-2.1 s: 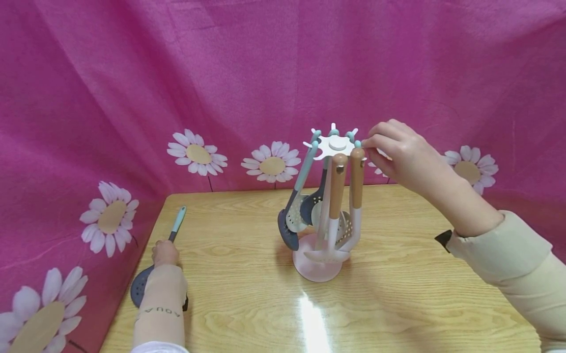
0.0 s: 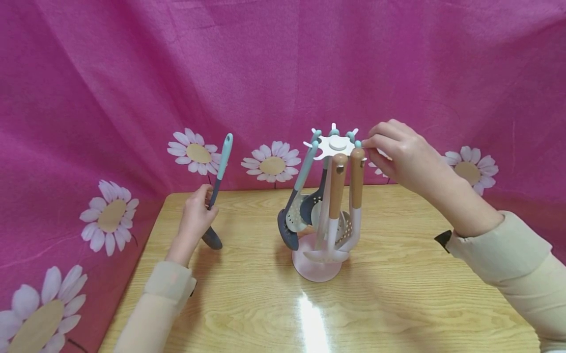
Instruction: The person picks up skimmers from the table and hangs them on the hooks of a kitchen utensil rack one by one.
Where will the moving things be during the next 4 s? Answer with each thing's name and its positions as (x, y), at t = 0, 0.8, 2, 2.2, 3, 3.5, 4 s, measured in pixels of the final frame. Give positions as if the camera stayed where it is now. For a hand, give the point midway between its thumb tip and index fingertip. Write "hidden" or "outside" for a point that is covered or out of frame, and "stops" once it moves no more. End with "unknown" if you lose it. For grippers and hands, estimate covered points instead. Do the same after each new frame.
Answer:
dark gray skimmer with teal handle: (215, 193) (252, 203) (286, 211) (287, 211) (302, 212) (306, 211) (307, 210)
left hand: (221, 197) (254, 207) (284, 219) (287, 220) (302, 221) (306, 220) (307, 220)

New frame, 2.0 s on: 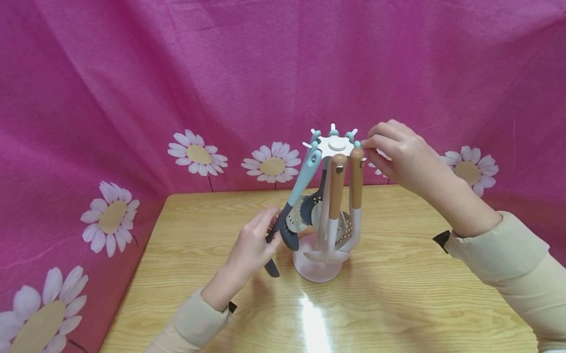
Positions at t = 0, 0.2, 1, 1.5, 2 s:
dark gray skimmer with teal handle: (286, 212) (287, 212) (302, 213) (306, 212) (306, 211)
left hand: (284, 220) (287, 221) (302, 221) (306, 220) (307, 220)

